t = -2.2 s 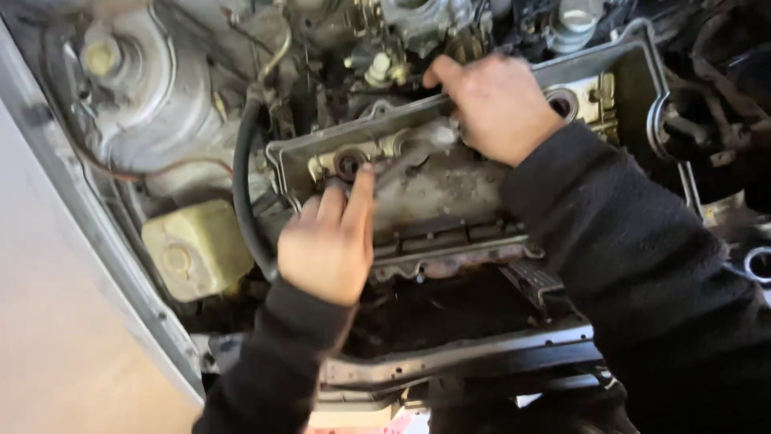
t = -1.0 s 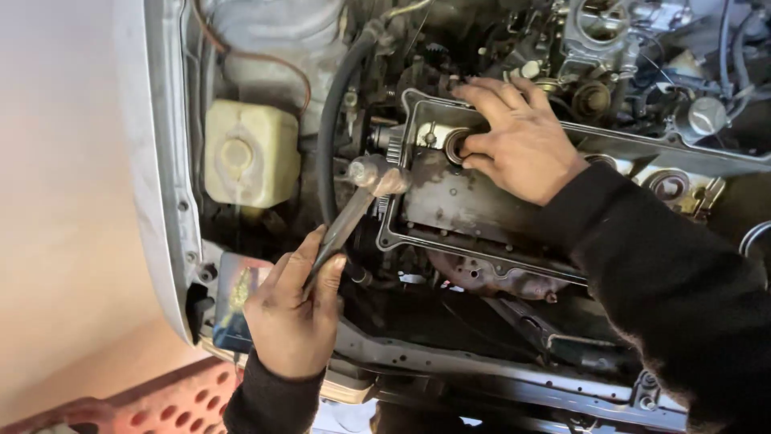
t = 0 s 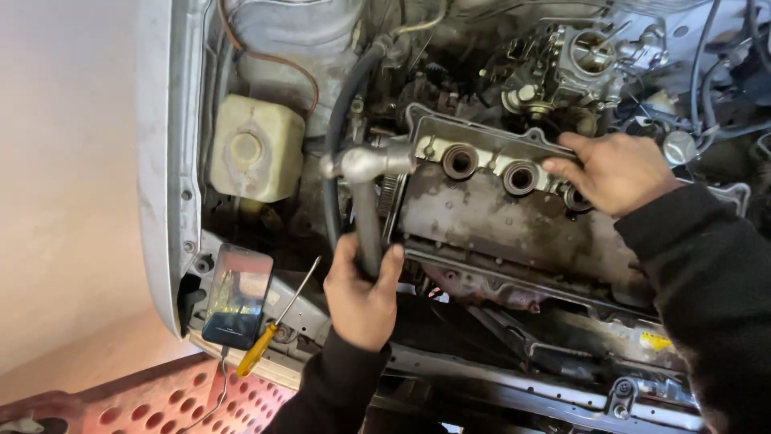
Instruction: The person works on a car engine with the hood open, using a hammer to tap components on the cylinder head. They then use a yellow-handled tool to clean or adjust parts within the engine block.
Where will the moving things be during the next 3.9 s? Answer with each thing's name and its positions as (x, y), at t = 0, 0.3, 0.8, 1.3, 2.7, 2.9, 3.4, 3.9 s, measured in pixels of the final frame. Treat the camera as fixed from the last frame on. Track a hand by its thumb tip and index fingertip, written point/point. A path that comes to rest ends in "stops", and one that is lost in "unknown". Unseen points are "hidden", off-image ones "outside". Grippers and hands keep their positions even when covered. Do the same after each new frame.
ball-peen hammer: (365, 199) (353, 206) (347, 203) (340, 202) (475, 208) (473, 209) (474, 211) (440, 247)
metal valve cover: (564, 225) (556, 226) (555, 235) (541, 236) (546, 225) stops
left hand: (396, 245)/(378, 247) (392, 254)/(375, 258) (388, 250)/(370, 254) (367, 258)/(351, 252) (522, 231)/(475, 218) (527, 235)/(482, 219) (521, 235)/(486, 216) (444, 314)/(419, 274)
right hand: (546, 164)/(563, 143) (539, 169)/(560, 152) (466, 194)/(473, 158) (459, 187)/(465, 157) (477, 173)/(472, 146) (477, 174)/(471, 147) (474, 170)/(468, 144) (494, 159)/(484, 137)

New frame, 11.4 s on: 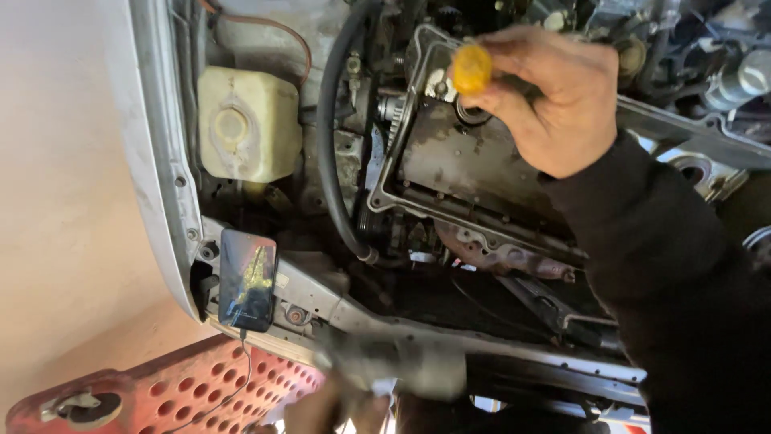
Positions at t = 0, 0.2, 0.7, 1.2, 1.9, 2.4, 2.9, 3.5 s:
ball-peen hammer: hidden (309, 207) (390, 165) (374, 163) (442, 196) (357, 261) (347, 260) (385, 267)
yellow-handled screwdriver: (471, 72) (462, 73) (474, 89) (485, 103) (467, 111) (500, 115) (478, 125) (446, 155)
right hand: (473, 94)/(474, 63) (467, 98)/(469, 67) (502, 99)/(485, 82) (472, 100)/(469, 90) (478, 145)/(469, 120) (498, 119)/(483, 110) (482, 137)/(474, 122) (463, 164)/(451, 146)

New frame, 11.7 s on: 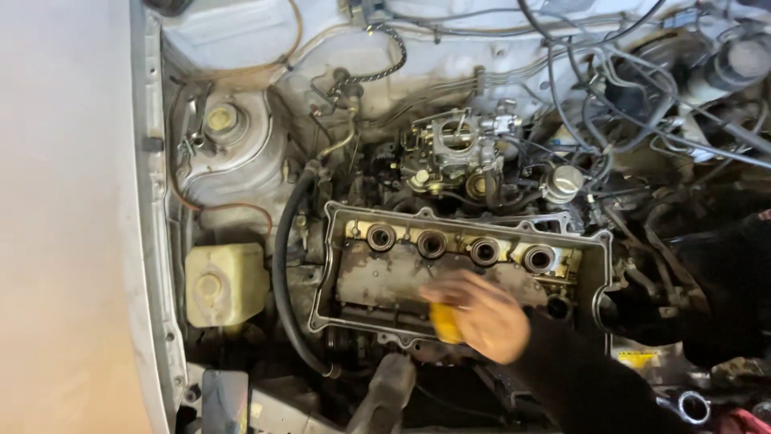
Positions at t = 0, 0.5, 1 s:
yellow-handled screwdriver: (445, 316) (545, 267) (515, 282)
right hand: (446, 311)/(435, 295) (532, 264)/(529, 261) (519, 280)/(509, 264)

